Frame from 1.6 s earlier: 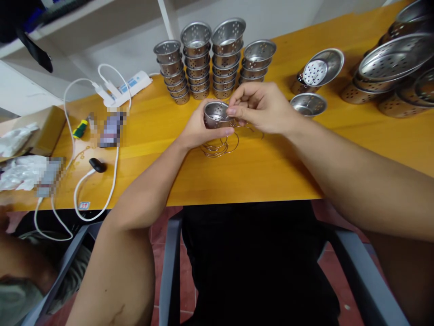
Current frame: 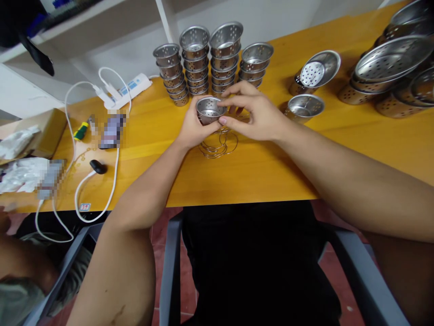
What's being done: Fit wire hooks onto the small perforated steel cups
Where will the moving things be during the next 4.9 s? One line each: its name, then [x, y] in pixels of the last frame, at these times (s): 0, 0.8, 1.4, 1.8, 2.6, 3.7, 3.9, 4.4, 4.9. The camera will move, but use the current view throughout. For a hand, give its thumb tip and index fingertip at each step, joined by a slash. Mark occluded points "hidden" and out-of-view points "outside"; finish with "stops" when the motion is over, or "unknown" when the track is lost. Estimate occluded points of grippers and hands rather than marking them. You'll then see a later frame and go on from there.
small perforated steel cup: [211, 110] [215, 111] [274, 86] [347, 53] hidden [332, 90] stops
small perforated steel cup: [256, 55] [256, 55] [256, 55] [256, 55] [256, 55] [252, 56] [258, 53] [215, 96] [240, 68]
small perforated steel cup: [254, 68] [254, 68] [254, 68] [254, 68] [254, 68] [248, 68] [254, 68] [209, 109] [227, 80]
small perforated steel cup: [251, 77] [251, 77] [251, 77] [251, 77] [251, 77] [246, 80] [248, 79] [204, 117] [177, 96]
left hand: [221, 125]/[212, 99] [225, 128]/[213, 97] [226, 130]/[218, 95] [221, 124]/[218, 102] [221, 123]/[218, 106] [220, 123]/[218, 106] [220, 121]/[218, 103] [227, 124]/[211, 90] [192, 99]/[175, 92]
right hand: [217, 129]/[212, 110] [215, 133]/[208, 118] unknown

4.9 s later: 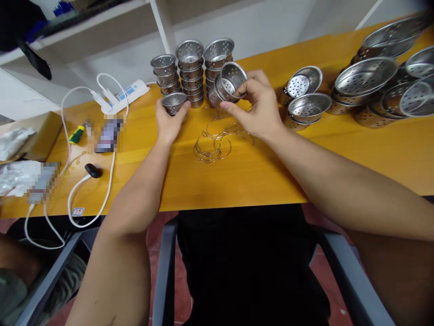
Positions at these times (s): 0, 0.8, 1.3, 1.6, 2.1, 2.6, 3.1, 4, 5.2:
small perforated steel cup: [231, 81] [232, 86] [210, 111] [211, 109] [208, 119] [199, 112] [189, 114] [190, 105] [194, 113]
small perforated steel cup: [220, 91] [222, 97] [205, 125] [205, 124] [222, 107] hidden hidden hidden hidden
small perforated steel cup: [174, 103] [167, 108] [161, 112] stops
right hand: [217, 106]/[230, 102] [218, 103]/[229, 101] [201, 130]/[215, 122] [203, 125]/[218, 120] [212, 125]/[216, 100] [211, 123]/[209, 104] [217, 138]/[215, 139] [221, 130]/[223, 132] [221, 135]/[222, 137]

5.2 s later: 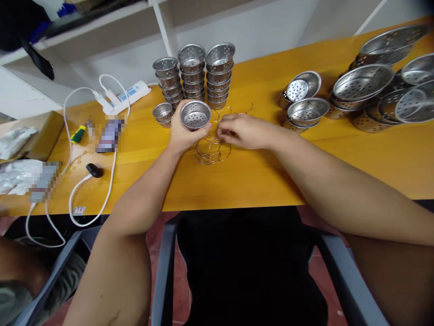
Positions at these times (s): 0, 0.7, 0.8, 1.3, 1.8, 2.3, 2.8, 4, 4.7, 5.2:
small perforated steel cup: [195, 116] [196, 109] [195, 113] [198, 111] [207, 118] [209, 117] [209, 121] [209, 122] [206, 120] [205, 118]
curved wire hook: [217, 132] [217, 127] [217, 124] [222, 107] [217, 109] [217, 109] [214, 113] [210, 122] [208, 118] [206, 115]
left hand: [214, 127]/[197, 105] [206, 127]/[191, 96] [209, 128]/[193, 98] [210, 126]/[194, 97] [217, 132]/[205, 103] [225, 136]/[209, 103] [225, 137]/[211, 106] [222, 135]/[214, 113] [218, 129]/[209, 106] [217, 130]/[207, 102]
right hand: [221, 138]/[222, 140] [222, 132]/[219, 134] [223, 131]/[222, 131] [217, 112]/[226, 110] [209, 118]/[212, 114] [209, 115]/[213, 108] [207, 114]/[213, 111] [210, 122]/[221, 120] [208, 129]/[209, 112] [206, 134]/[203, 124]

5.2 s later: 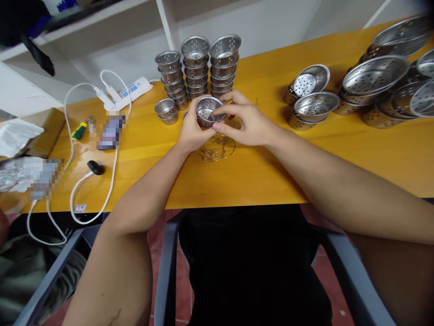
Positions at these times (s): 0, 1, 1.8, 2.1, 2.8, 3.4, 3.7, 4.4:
small perforated steel cup: [210, 111] [263, 75] [314, 96] [314, 91] [325, 89] stops
small perforated steel cup: [188, 114] [188, 114] [188, 114] [188, 114] [195, 115] [195, 110] [196, 111] [194, 104]
left hand: [220, 125]/[210, 97] [224, 133]/[216, 100] [218, 127]/[218, 105] [218, 119]/[211, 99] [200, 126]/[189, 103] [201, 120]/[187, 100] [202, 121]/[189, 101] [207, 116]/[187, 94]
right hand: [210, 129]/[206, 119] [252, 98]/[253, 58] [301, 121]/[310, 85] [291, 114]/[315, 82] [264, 138]/[260, 123] [215, 150]/[217, 129] [213, 151]/[212, 144] [222, 124]/[221, 125]

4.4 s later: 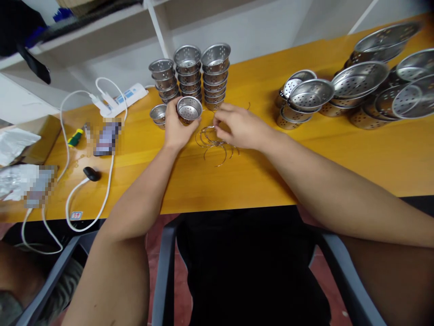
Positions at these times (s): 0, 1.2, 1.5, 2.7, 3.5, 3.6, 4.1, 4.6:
small perforated steel cup: [189, 110] [189, 108] [190, 111] [206, 123] [200, 123] [201, 123] stops
curved wire hook: [212, 129] [219, 109] [215, 107] [212, 113] [204, 119] [205, 123] stops
left hand: [202, 121]/[182, 100] [201, 119]/[183, 93] [204, 122]/[186, 98] [221, 142]/[206, 110] [209, 134]/[206, 117] [212, 139]/[207, 117] [216, 141]/[208, 116] [216, 140]/[207, 116]
right hand: [216, 129]/[215, 130] [213, 113]/[215, 110] [212, 104]/[214, 107] [207, 114]/[207, 115] [204, 125]/[208, 122] [204, 130]/[211, 124] [203, 127]/[215, 123] [199, 129]/[214, 124]

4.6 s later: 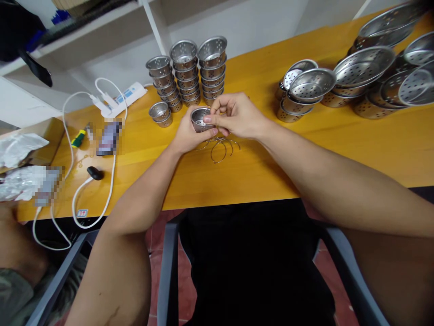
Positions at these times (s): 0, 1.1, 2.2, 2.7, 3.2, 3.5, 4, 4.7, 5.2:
small perforated steel cup: [202, 120] [200, 116] [328, 123] [329, 115] stops
left hand: [215, 136]/[206, 112] [215, 134]/[200, 103] [166, 110]/[139, 97] unknown
right hand: [196, 125]/[212, 119] [199, 137]/[197, 123] [306, 134]/[328, 99] [311, 123]/[327, 117] [226, 144]/[228, 142] [227, 137]/[226, 140] [214, 136]/[212, 139] [215, 128]/[217, 131] [215, 129]/[217, 132]

